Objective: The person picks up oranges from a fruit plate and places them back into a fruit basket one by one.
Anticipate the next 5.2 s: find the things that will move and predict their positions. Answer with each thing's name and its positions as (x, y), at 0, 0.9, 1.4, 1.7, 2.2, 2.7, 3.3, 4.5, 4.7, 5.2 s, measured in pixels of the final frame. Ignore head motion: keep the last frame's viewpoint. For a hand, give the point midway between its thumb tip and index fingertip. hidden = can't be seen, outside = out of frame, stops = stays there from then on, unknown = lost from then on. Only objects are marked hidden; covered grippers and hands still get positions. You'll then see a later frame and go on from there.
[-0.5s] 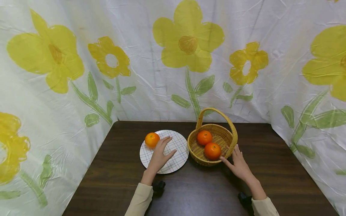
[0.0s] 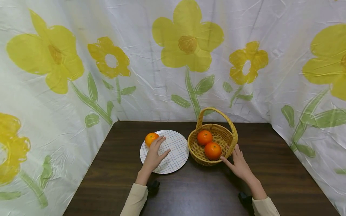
orange: (152, 140) (152, 140) (152, 140) (152, 140) (152, 140) (152, 140) (153, 140) (156, 140) (157, 140) (162, 139)
left hand: (166, 144) (155, 144) (150, 142) (150, 141) (150, 139) (151, 138) (152, 137) (155, 138) (156, 138) (161, 137)

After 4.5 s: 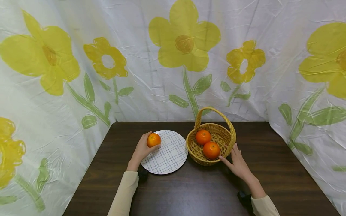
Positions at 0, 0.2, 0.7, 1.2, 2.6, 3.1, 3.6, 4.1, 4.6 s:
orange: (154, 140) (155, 140) (160, 139) (165, 140) (179, 140) (184, 140) (188, 141) (193, 141) (195, 142)
left hand: (153, 138) (154, 138) (159, 138) (165, 138) (179, 140) (184, 139) (189, 140) (194, 140) (196, 140)

